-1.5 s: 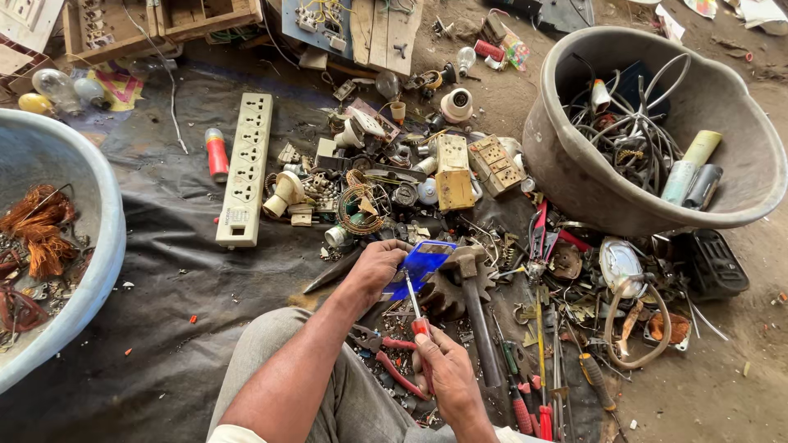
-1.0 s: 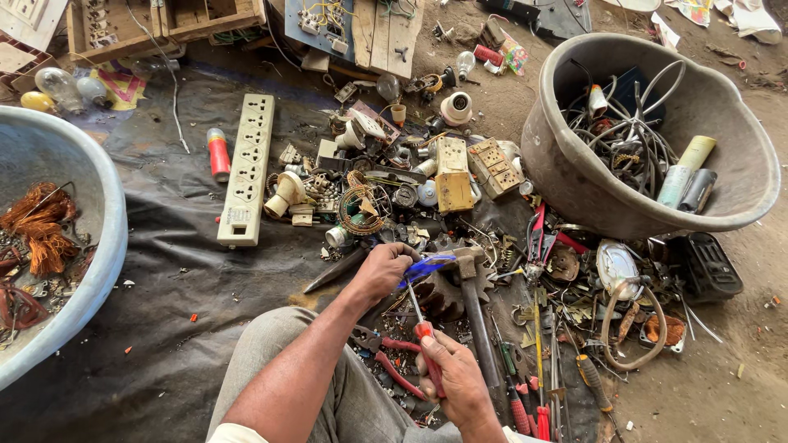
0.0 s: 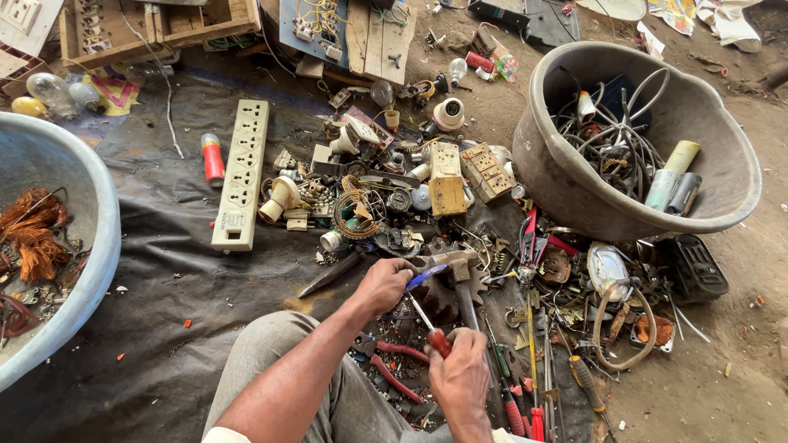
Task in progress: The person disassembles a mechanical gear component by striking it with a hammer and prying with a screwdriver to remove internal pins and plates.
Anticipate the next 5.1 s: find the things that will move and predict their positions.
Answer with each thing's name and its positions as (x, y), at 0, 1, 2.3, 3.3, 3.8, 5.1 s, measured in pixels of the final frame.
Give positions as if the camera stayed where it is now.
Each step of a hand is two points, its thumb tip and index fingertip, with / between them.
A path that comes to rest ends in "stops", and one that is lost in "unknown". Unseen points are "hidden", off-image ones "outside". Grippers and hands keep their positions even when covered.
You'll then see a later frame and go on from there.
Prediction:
blue plastic plate: (425, 276) (421, 314) (419, 323) stops
red-handled screwdriver: (436, 337) (432, 386) (416, 373) stops
left hand: (411, 271)/(416, 275) (423, 295)/(429, 304) (420, 314)/(431, 300) (418, 315)/(428, 312) (419, 314)/(428, 312) (420, 300)/(420, 307)
right hand: (428, 346)/(451, 340) (435, 331)/(437, 324) (425, 325)/(424, 324) (422, 328)/(419, 327) (420, 326)/(417, 330) (423, 333)/(426, 327)

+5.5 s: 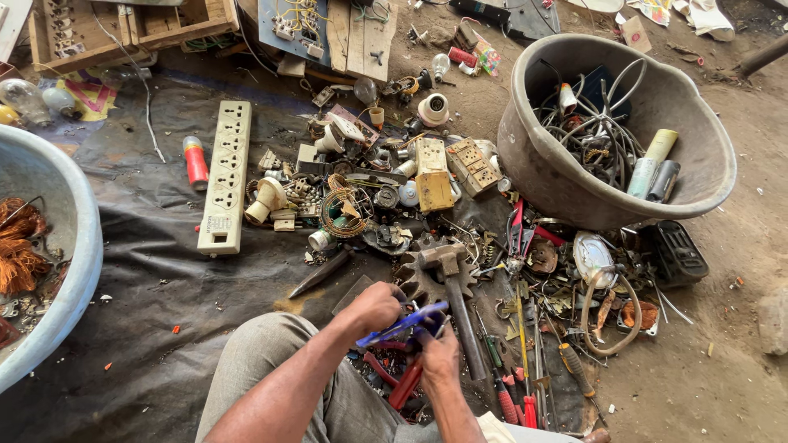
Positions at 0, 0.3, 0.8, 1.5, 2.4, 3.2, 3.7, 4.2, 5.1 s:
blue plastic plate: (404, 325) (412, 330) (404, 326) (388, 363) (388, 363) (420, 316) (409, 320) (405, 323) (396, 327)
red-handled screwdriver: (411, 375) (412, 367) (421, 362) (433, 366) (589, 369) (448, 381) (435, 388) (435, 391) (438, 376)
thin metal strips: hidden (407, 309) (405, 291) (428, 298) hidden hidden hidden hidden hidden
left hand: (398, 310)/(406, 308) (401, 301)/(404, 312) (399, 286)/(398, 294) (416, 290)/(420, 299) (414, 305)/(414, 297) (423, 290)/(424, 298) (423, 291)/(424, 303) (424, 300)/(422, 309) (420, 317)/(409, 317)
right hand: (416, 327)/(422, 317) (429, 321)/(431, 317) (432, 322)/(432, 321) (448, 312)/(441, 317) (634, 341)/(616, 336) (455, 343)/(453, 330) (429, 338)/(414, 334) (424, 342)/(411, 339) (420, 337)/(422, 332)

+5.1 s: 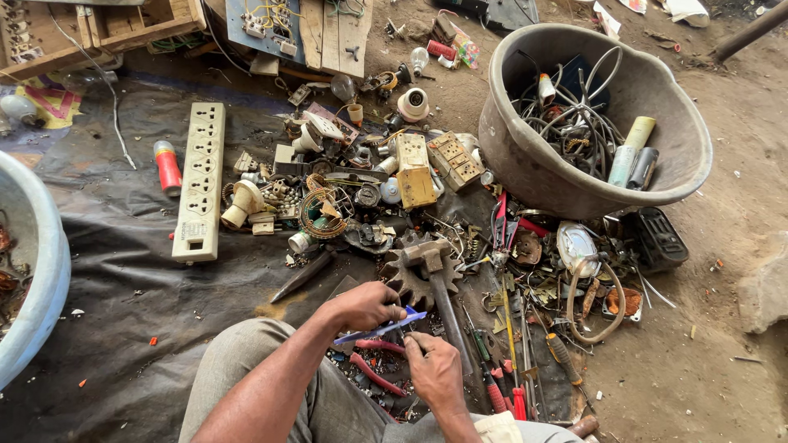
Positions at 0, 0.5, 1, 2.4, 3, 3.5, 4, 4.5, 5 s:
blue plastic plate: (382, 327) (382, 329) (389, 328) (412, 323) (408, 324) (404, 332) (401, 334) (413, 322) (299, 243)
red-handled screwdriver: (426, 375) (417, 381) (409, 386) (412, 375) (412, 381) (407, 379) (413, 384) (432, 384) (441, 371)
left hand: (406, 316)/(396, 316) (407, 319)/(396, 317) (413, 308)/(405, 314) (410, 310)/(406, 315) (404, 313)/(401, 320) (405, 314)/(403, 320) (399, 313)/(402, 319) (390, 269)/(386, 281) (321, 258)/(318, 256)
right hand: (407, 337)/(409, 331) (402, 344)/(410, 341) (409, 323)/(401, 326) (415, 317)/(410, 317) (410, 323)/(409, 321) (411, 323)/(415, 317) (418, 332)/(422, 321) (430, 326)/(428, 316) (456, 307)/(452, 302)

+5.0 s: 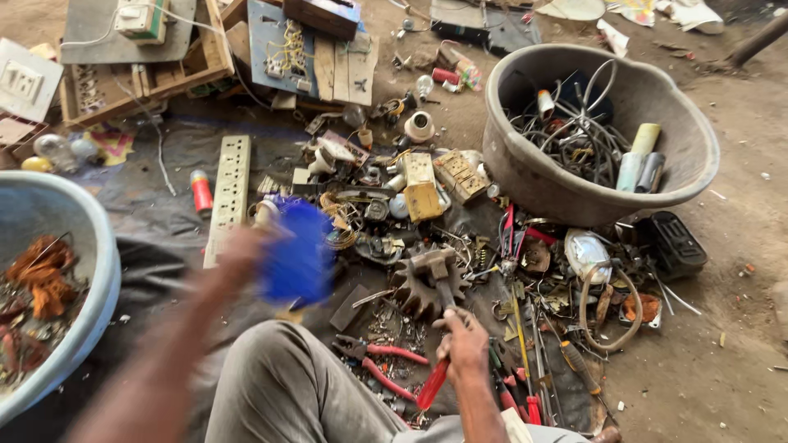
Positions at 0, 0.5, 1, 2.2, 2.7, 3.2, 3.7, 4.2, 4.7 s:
red-handled screwdriver: (437, 375) (437, 396) (433, 393) (466, 393) (457, 386) (448, 379) (441, 373) (450, 360) (401, 417)
thin metal strips: (371, 298) (371, 298) hidden hidden (379, 297) (388, 290) (372, 262) (369, 250) (355, 231)
left hand: (318, 267)/(316, 266) (334, 283)/(338, 289) (384, 279)/(410, 301) (385, 301)/(382, 294) (354, 304)/(351, 304) (377, 299)/(374, 304) (365, 273)/(364, 280) (362, 265)/(363, 272) (335, 260)/(335, 265)
right hand: (449, 312)/(447, 309) (417, 333)/(414, 330) (406, 329)/(409, 324) (454, 326)/(453, 314) (412, 335)/(419, 334) (406, 316)/(413, 318) (381, 330)/(391, 328) (463, 305)/(460, 301) (395, 354)/(390, 350)

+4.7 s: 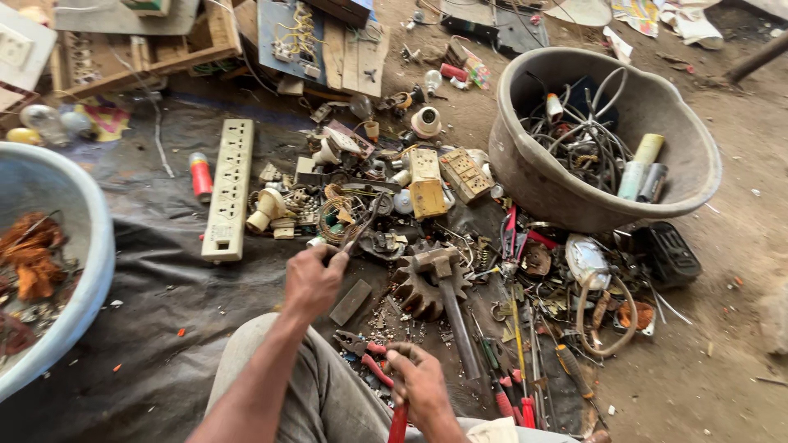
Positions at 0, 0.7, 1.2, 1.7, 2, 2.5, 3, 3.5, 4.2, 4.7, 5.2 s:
red-handled screwdriver: (400, 415) (378, 399) (382, 397) (373, 364) (382, 367) (401, 371) (376, 353) stops
thin metal strips: (362, 226) (264, 280) hidden hidden hidden hidden hidden hidden hidden hidden hidden
small cream and metal electrical component: hidden hidden hidden hidden hidden (388, 246) (419, 286) (406, 288) (417, 288) stops
left hand: (341, 255)/(340, 260) (243, 309)/(235, 314) (88, 285)/(70, 293) (369, 275)/(364, 275) (370, 253)/(379, 231) (373, 247)/(375, 237) (399, 296)/(407, 275) (398, 262)/(419, 278) (374, 246)/(415, 271) stops
right hand: (396, 352)/(392, 347) (361, 365)/(356, 362) (364, 363)/(359, 360) (373, 356)/(372, 349) (358, 359)/(356, 344) (352, 345)/(357, 331) (427, 299)/(421, 284) (417, 296)/(422, 292) (433, 296)/(417, 291) stops

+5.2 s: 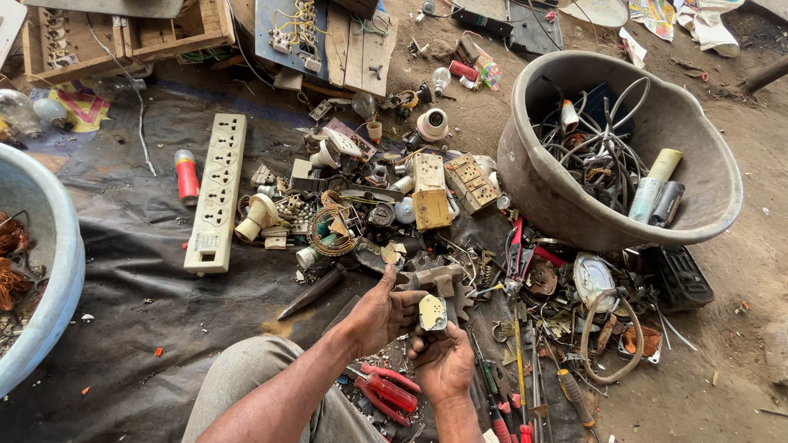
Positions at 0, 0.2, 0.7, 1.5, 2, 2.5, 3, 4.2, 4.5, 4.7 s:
small cream and metal electrical component: (432, 314) (433, 317) (384, 271) (382, 271) (386, 277) (396, 285) (404, 299) (412, 309) stops
dark green-handled screwdriver: (488, 373) (488, 373) (488, 373) (488, 373) (497, 350) (482, 363) (428, 339) (427, 328) (431, 335) (437, 347)
left hand: (386, 266)/(435, 297) (395, 270)/(432, 300) (384, 260)/(395, 262) (379, 253)/(392, 258) (381, 246)/(401, 260) (404, 264)/(416, 276) (414, 279)/(422, 293) (416, 295)/(422, 308) stops
right hand: (452, 323)/(430, 319) (452, 324)/(429, 320) (399, 340)/(396, 340) (386, 376)/(396, 360) (491, 361)/(492, 348) (483, 347)/(475, 330) (429, 328)/(418, 318) (428, 335)/(426, 314) stops

